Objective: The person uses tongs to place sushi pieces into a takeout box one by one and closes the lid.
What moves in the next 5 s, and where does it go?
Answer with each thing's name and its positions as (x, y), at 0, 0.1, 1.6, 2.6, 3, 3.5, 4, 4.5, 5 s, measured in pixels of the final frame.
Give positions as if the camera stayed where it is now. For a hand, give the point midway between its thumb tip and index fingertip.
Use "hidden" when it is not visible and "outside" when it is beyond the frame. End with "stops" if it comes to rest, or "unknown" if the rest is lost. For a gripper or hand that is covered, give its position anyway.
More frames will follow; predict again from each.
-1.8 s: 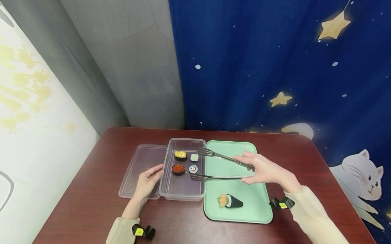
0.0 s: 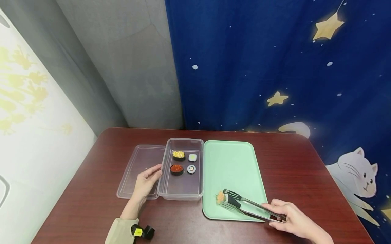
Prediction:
metal tongs: (253, 209) (253, 209) (233, 175) (231, 199) (225, 201) (234, 195) (232, 180) (216, 175) (208, 176)
cone-shaped sushi hand roll: (227, 199) (227, 199) (214, 178) (214, 178) (213, 180) (219, 173) (216, 160) (192, 163) (181, 173)
right hand: (262, 216) (262, 216) (242, 181) (236, 211) (229, 213) (238, 206) (237, 191) (221, 183) (213, 180)

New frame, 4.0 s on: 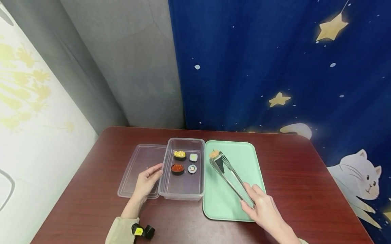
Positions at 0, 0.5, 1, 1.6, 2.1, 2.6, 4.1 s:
metal tongs: (233, 181) (217, 176) (209, 176) (200, 178) (197, 178) (208, 168) (284, 172)
cone-shaped sushi hand roll: (218, 160) (193, 163) (182, 173) (179, 181) (180, 184) (184, 183) (184, 183)
right hand: (238, 192) (222, 183) (214, 180) (208, 178) (204, 176) (215, 170) (283, 173)

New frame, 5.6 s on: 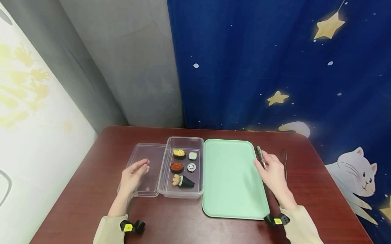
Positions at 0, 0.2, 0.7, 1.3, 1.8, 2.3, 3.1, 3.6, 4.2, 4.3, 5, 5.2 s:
clear plastic lid: (143, 169) (143, 169) (143, 169) (143, 169) (143, 168) (139, 170) (122, 155) (123, 138) (131, 141) (133, 142) (162, 140) (172, 144)
left hand: (142, 164) (131, 163) (117, 164) (119, 165) (122, 166) (118, 168) (98, 156) (95, 148) (100, 147) (103, 146) (137, 142) (146, 143)
right hand: (255, 156) (234, 147) (169, 150) (143, 157) (147, 163) (146, 162) (139, 144) (143, 134) (152, 134) (154, 135) (181, 138) (191, 142)

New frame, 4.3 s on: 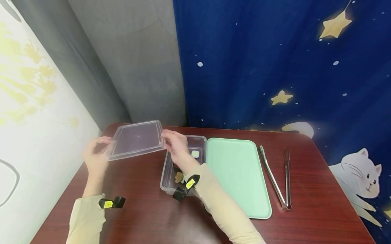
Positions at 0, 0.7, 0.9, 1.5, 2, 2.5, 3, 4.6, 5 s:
clear plastic lid: (137, 139) (166, 138) (175, 141) (184, 157) (184, 162) stops
left hand: (108, 143) (141, 139) (150, 141) (161, 153) (161, 160) (162, 162) (162, 161) (168, 141) (168, 143)
right hand: (158, 132) (184, 136) (194, 141) (203, 159) (201, 164) (201, 165) (202, 165) (202, 140) (202, 140)

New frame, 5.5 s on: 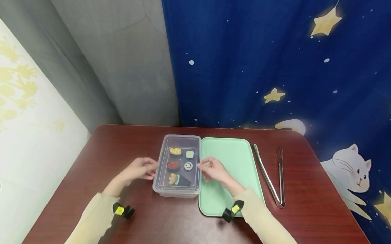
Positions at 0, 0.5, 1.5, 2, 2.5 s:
left hand: (154, 166) (154, 179) (153, 181) (154, 183) unknown
right hand: (195, 164) (194, 182) (194, 183) (194, 187) unknown

